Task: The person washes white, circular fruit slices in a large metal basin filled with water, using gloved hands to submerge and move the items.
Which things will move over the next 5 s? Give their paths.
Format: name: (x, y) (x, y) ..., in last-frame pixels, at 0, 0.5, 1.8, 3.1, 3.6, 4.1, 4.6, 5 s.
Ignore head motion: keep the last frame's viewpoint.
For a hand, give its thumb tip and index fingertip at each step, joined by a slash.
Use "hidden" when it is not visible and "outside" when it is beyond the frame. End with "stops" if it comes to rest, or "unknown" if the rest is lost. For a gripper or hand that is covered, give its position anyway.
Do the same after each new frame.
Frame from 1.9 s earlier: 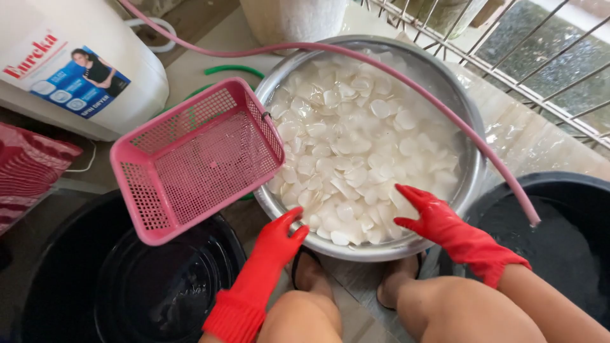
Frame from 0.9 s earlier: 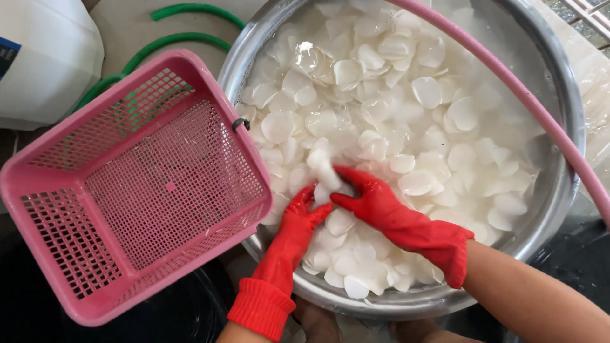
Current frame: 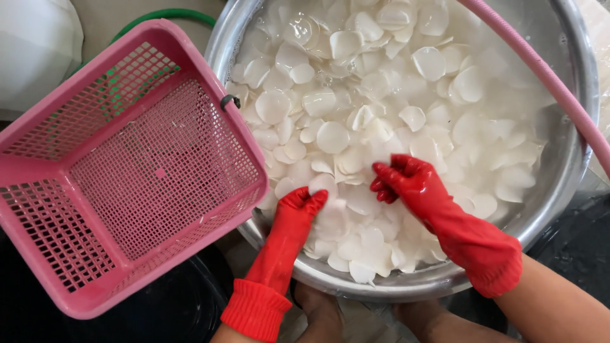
pile of white round fruit slices: (379, 133) (383, 134) (381, 125) (387, 121) (384, 124) (391, 119) (380, 112) (382, 119)
left hand: (324, 195)/(321, 193) (337, 222)/(327, 183) (368, 205)/(355, 172) (360, 178)/(351, 138) (329, 164)/(315, 143) (360, 154)/(354, 123) (374, 160)/(346, 134) (390, 201)/(368, 173)
right hand: (377, 167)/(379, 166) (346, 189)/(323, 169) (390, 176)/(389, 156) (395, 157)/(395, 107) (426, 151)/(432, 108) (396, 114)/(389, 92) (391, 125)/(393, 93) (391, 211)/(398, 185)

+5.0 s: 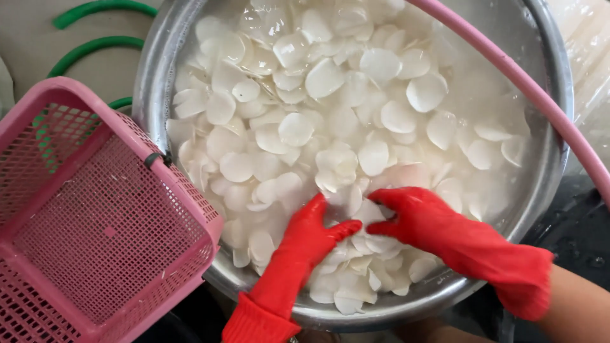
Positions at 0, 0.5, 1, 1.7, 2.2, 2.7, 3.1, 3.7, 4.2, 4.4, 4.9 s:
left hand: (364, 226)/(340, 193) (338, 215)/(328, 185) (338, 222)/(336, 194) (349, 221)/(352, 198) (322, 207)/(305, 179) (317, 204)/(312, 191) (331, 239)/(330, 215) (340, 228)/(329, 197) (335, 222)/(316, 189) (326, 221)/(307, 189) (329, 217)/(326, 198)
right hand: (366, 235)/(373, 203) (402, 142)/(418, 106) (374, 208)/(365, 178) (420, 185)/(433, 139) (402, 187)/(399, 164) (387, 188)/(387, 148) (394, 185)/(398, 149) (368, 213)/(363, 187) (377, 172)/(380, 170) (377, 164)/(381, 150) (367, 162)/(379, 135)

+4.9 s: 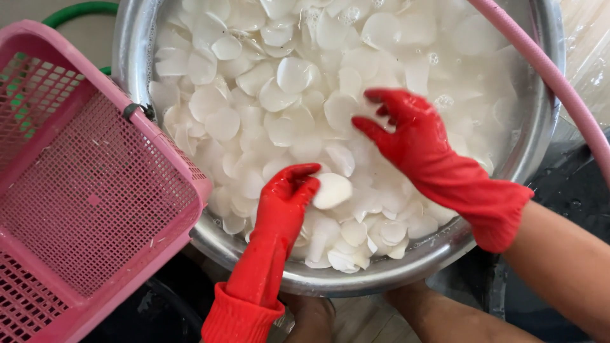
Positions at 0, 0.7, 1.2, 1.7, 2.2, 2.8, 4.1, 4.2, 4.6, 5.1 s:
pile of white round fruit slices: (322, 114) (320, 117) (324, 123) stops
left hand: (320, 182)/(316, 164) (281, 167)/(256, 136) (340, 248)/(330, 215) (316, 192)/(311, 177) (314, 211)/(297, 163) (357, 240)/(351, 198) (326, 190)/(319, 178) (321, 193)/(317, 183) (329, 213)/(323, 200) (315, 200)/(296, 187)
right hand: (356, 121)/(368, 93) (368, 88)/(371, 53) (357, 236)/(354, 219) (390, 138)/(390, 140) (362, 194)/(365, 149) (386, 229)/(386, 189) (352, 225)/(348, 214) (357, 201)/(352, 189) (354, 198)/(349, 184) (316, 167)/(306, 144)

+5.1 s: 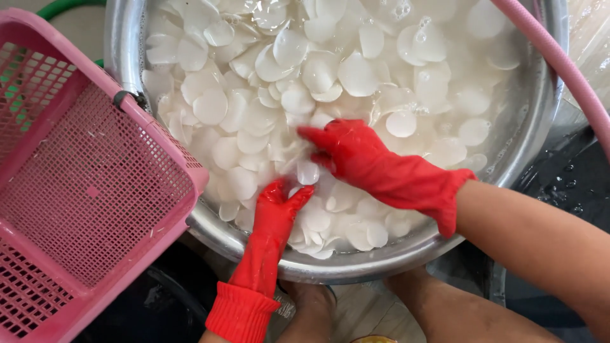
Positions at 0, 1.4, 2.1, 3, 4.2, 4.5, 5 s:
left hand: (315, 188)/(296, 175) (284, 165)/(280, 150) (299, 170)/(296, 166) (283, 163)/(273, 148) (273, 166)/(252, 144) (316, 188)/(305, 147) (290, 176)/(267, 173)
right hand: (315, 154)/(304, 131) (335, 169)/(325, 159) (336, 176)/(340, 166) (372, 112)/(363, 85) (368, 104)/(371, 54) (391, 125)/(378, 74) (398, 120)/(399, 124)

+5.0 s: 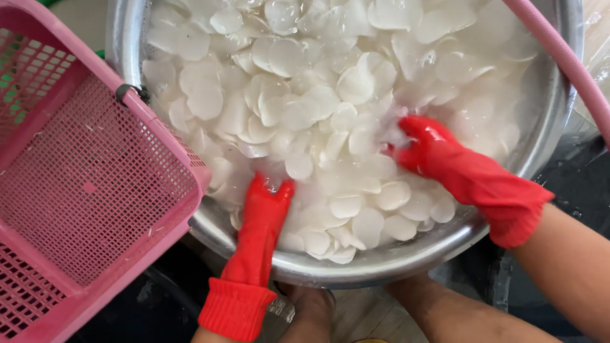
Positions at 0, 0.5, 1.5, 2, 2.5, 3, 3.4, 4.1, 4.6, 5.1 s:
pile of white round fruit slices: (326, 114) (326, 117) (327, 113) (328, 113) (333, 105) (332, 98) (341, 97) (346, 93) (336, 86) (343, 90)
left hand: (293, 175)/(269, 172) (290, 151)/(302, 154) (301, 174)/(297, 183) (346, 229)/(334, 213) (322, 197)/(300, 160) (354, 179)/(336, 135) (347, 154)/(337, 108) (367, 145)/(356, 110) (392, 147)/(379, 132) (358, 143)/(343, 158)
right hand: (404, 122)/(404, 126) (334, 146)/(337, 139) (378, 159)/(377, 149) (402, 214)/(402, 198) (371, 126)/(378, 128) (381, 122)/(373, 104) (405, 105)/(411, 62) (437, 82)/(439, 77) (426, 120)/(424, 106) (401, 102)/(396, 95)

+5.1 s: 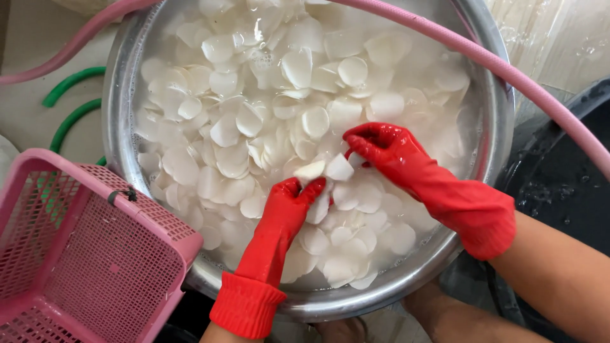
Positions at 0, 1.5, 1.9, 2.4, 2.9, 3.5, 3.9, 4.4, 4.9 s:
left hand: (325, 182)/(317, 197) (272, 152)/(252, 129) (248, 148)/(211, 131) (283, 205)/(280, 196) (274, 153)/(250, 134) (288, 144)/(272, 134) (276, 131)/(284, 140) (263, 127)/(263, 126) (373, 210)/(363, 170)
right hand: (346, 141)/(346, 132) (323, 133)/(324, 80) (353, 119)/(348, 92) (350, 197)/(329, 176) (284, 152)/(287, 140) (312, 132)/(312, 123) (303, 120)/(307, 107) (320, 164)/(307, 141) (414, 126)/(414, 119)

